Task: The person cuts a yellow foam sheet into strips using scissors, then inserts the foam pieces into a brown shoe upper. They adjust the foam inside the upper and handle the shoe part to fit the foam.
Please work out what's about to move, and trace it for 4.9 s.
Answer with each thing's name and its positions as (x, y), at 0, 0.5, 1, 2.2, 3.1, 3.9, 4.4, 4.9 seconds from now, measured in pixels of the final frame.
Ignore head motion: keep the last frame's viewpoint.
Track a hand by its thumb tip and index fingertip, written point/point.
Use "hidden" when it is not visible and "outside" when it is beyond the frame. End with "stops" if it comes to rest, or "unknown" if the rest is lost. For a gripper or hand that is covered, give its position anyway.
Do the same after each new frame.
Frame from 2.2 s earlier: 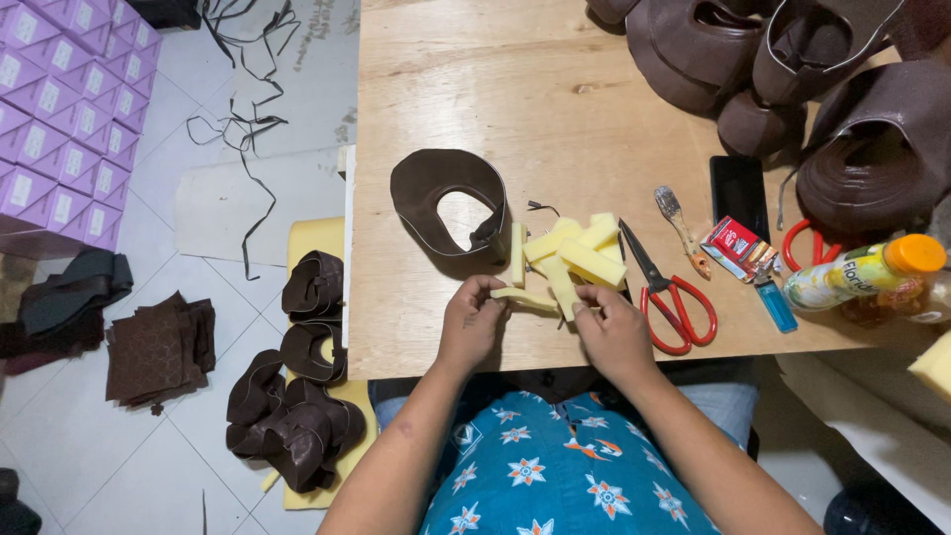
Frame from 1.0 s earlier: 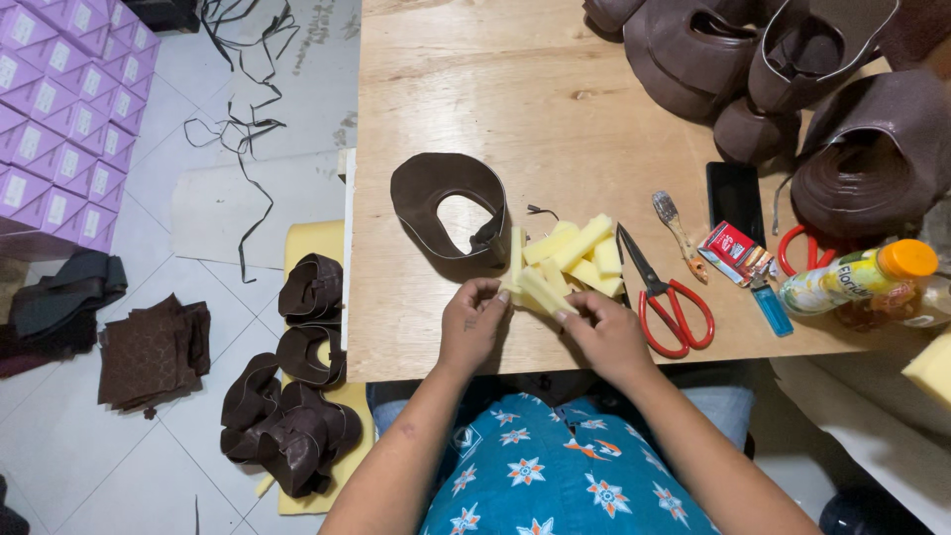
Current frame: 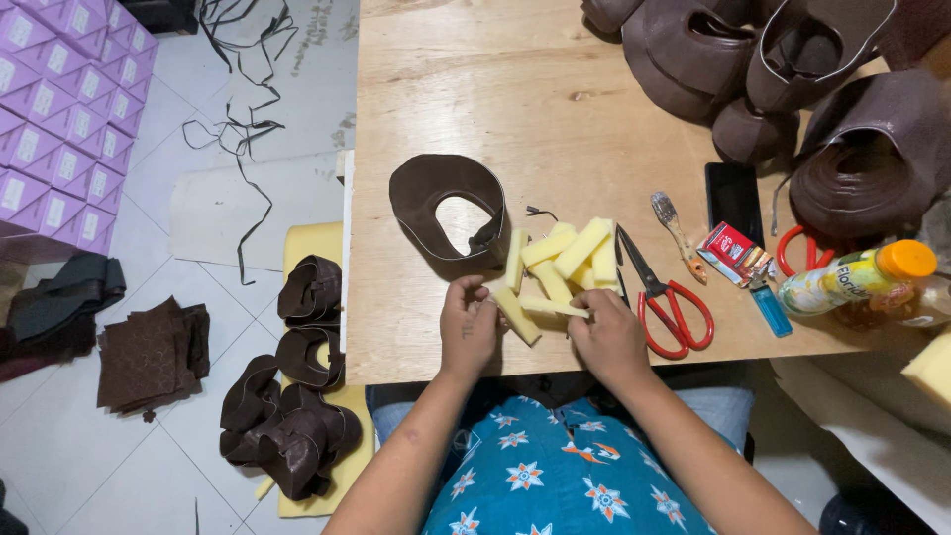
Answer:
yellow foam strip: (514, 312) (503, 308) (487, 301) stops
yellow foam strip: (553, 308) (551, 291) (546, 298) (545, 304) (547, 309) (550, 328) (543, 323) (543, 323)
left hand: (492, 299)/(485, 281) (533, 295)/(540, 272) (527, 296)/(535, 287) (538, 313)/(520, 270) (539, 326)/(535, 301) (485, 295)/(475, 280) (464, 291)/(455, 282) (455, 286)/(451, 277)
right hand: (574, 317)/(579, 302) (560, 319)/(562, 313) (562, 315)/(561, 317) (559, 327)/(552, 302) (569, 327)/(571, 298) (558, 338)/(569, 319) (507, 283)/(505, 242) (506, 264)/(511, 246)

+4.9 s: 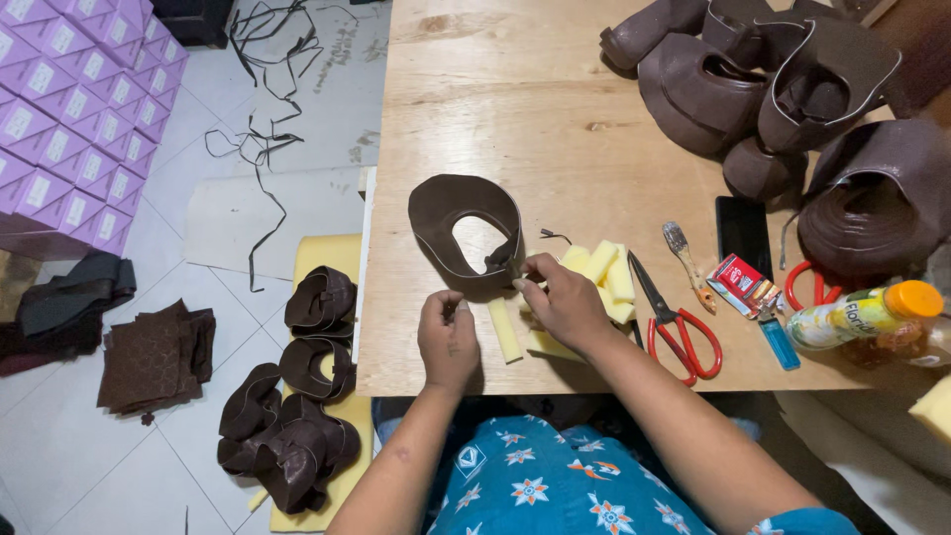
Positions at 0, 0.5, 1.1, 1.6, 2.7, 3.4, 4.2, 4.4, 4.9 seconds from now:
brown leather shoe upper: (464, 233) (461, 232) (519, 204) (440, 327) (456, 340) (480, 335) (479, 339) stops
yellow foam strip: (553, 345) (553, 345) (553, 345) hidden (613, 305) (642, 262) (673, 285) stops
yellow foam strip: hidden hidden hidden hidden (600, 276) (600, 276) (553, 292) (566, 278) (576, 307)
left hand: (463, 304)/(459, 295) (460, 316)/(458, 302) (458, 303)/(461, 295) (555, 319)/(526, 315) (511, 316)/(495, 323) (547, 309)/(538, 302) (553, 324)/(540, 315) stops
right hand: (516, 285)/(521, 268) (519, 267)/(531, 260) (542, 289)/(550, 291) (550, 317)/(551, 303) (614, 323)/(630, 303) (637, 267)/(644, 254) (564, 293)/(566, 276) (566, 275)/(565, 263) (567, 339)/(592, 292)

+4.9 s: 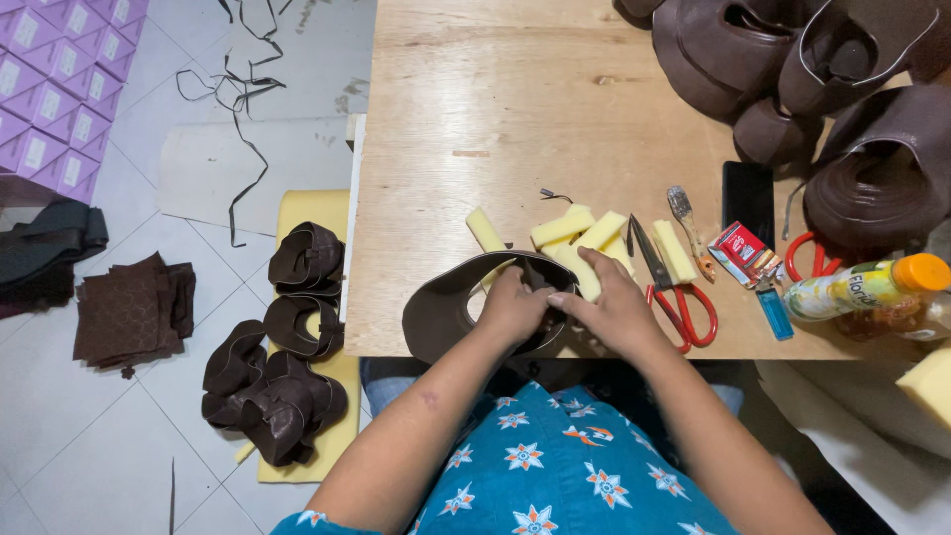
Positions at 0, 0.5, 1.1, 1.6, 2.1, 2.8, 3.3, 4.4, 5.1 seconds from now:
brown leather shoe upper: (478, 305) (503, 319) (486, 310) (483, 310) (479, 301) (486, 303) (486, 302) (497, 299) (494, 297)
yellow foam strip: (575, 270) (582, 268) (566, 265) (569, 263) (558, 270) (546, 262) (542, 267) hidden (549, 258)
left hand: (554, 289)/(539, 283) (547, 307)/(538, 325) (552, 300)/(537, 294) (554, 302)/(538, 295) (537, 287)/(531, 274) (548, 284)/(538, 279) (537, 270)/(527, 272) (542, 285)/(537, 277) (532, 272)/(522, 269)
right hand: (562, 304)/(588, 257) (587, 299)/(587, 249) (564, 287)/(558, 254) (554, 276)/(558, 255) (569, 285)/(572, 249) (560, 275)/(572, 267) (548, 267)/(554, 256) (551, 257)/(562, 249) (558, 264)/(581, 232)

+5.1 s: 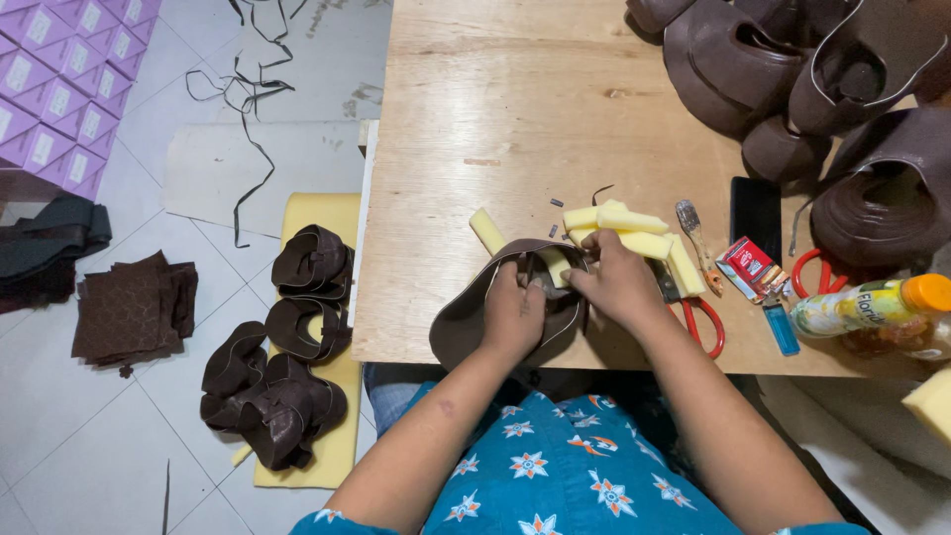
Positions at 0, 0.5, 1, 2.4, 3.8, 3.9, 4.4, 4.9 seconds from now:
brown leather shoe upper: (499, 305) (510, 328) (505, 328) stops
yellow foam strip: (557, 267) (564, 291) (561, 300) hidden hidden (554, 311) (563, 317) (560, 316)
left hand: (538, 281)/(528, 277) (553, 297)/(538, 304) (544, 291)/(532, 326) (547, 306)/(540, 316) (546, 301)/(529, 315) (544, 300)/(530, 311) (547, 299)/(537, 316) (559, 307)/(539, 337)
right hand: (564, 273)/(588, 242) (558, 286)/(572, 273) (557, 297)/(560, 277) (560, 307)/(552, 282) (553, 289)/(570, 287) (553, 285)/(576, 270) (558, 294)/(565, 280) (563, 294)/(561, 274)

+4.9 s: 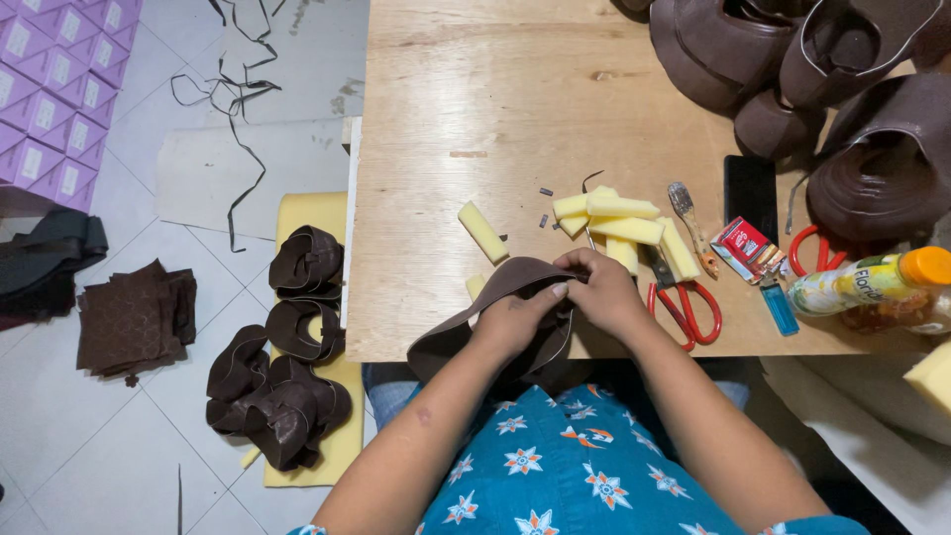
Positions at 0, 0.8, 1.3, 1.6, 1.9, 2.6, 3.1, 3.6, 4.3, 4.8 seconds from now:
brown leather shoe upper: (498, 320) (510, 330) (548, 306) (562, 321) (561, 318) (546, 339) (554, 337) (561, 325) (565, 337) (560, 341)
yellow foam strip: (557, 306) (553, 305) (545, 280) (540, 265) (534, 246) hidden hidden hidden (546, 272) hidden
left hand: (555, 296)/(537, 328) (543, 298)/(534, 323) (574, 315)/(579, 290) (532, 284)/(561, 207) (510, 270)/(512, 239) (536, 269)/(548, 248) (545, 261)/(552, 256) (544, 255)/(544, 248) (528, 276)/(525, 264) (519, 289)/(520, 267)
right hand: (559, 284)/(556, 264) (557, 299)/(565, 282) (582, 256)/(580, 235) (567, 238)/(564, 220) (568, 226)/(565, 207) (559, 292)/(554, 278) (570, 294)/(561, 275) (579, 268)/(588, 231) (578, 276)/(580, 239) (542, 271)/(546, 251)

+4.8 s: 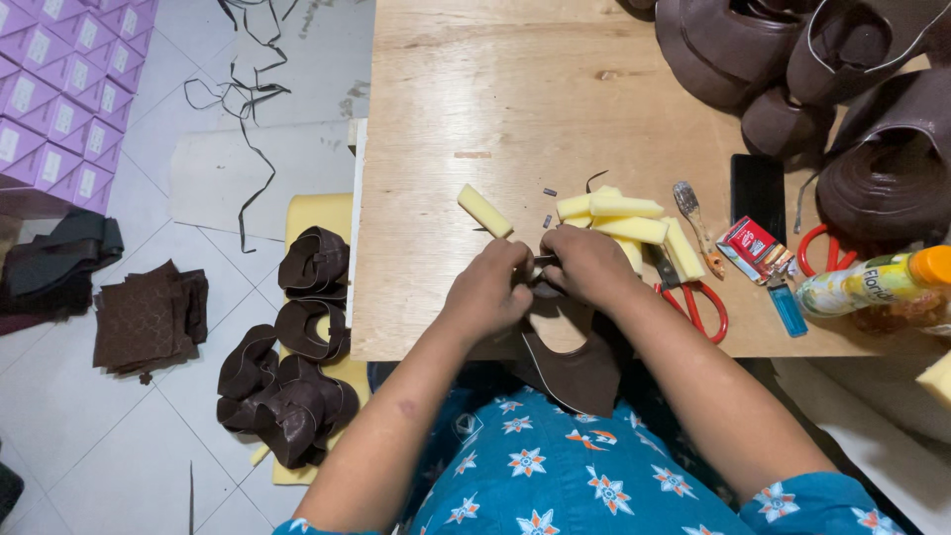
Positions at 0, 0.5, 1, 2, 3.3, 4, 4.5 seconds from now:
brown leather shoe upper: (565, 342) (562, 340) (561, 343) (478, 286) (499, 282) (499, 305) (531, 326)
yellow foam strip: hidden hidden hidden (554, 260) (570, 294) hidden hidden
left hand: (524, 289)/(525, 267) (517, 284)/(517, 280) (512, 302)/(530, 286) (566, 272)/(536, 256) (553, 283)/(547, 255) (569, 284)/(566, 258) (522, 262)/(527, 262)
right hand: (547, 271)/(551, 251) (549, 277)/(534, 266) (542, 279)/(545, 270) (575, 273)/(577, 267) (569, 274)/(572, 260) (566, 265)/(566, 248) (556, 254)/(559, 251)

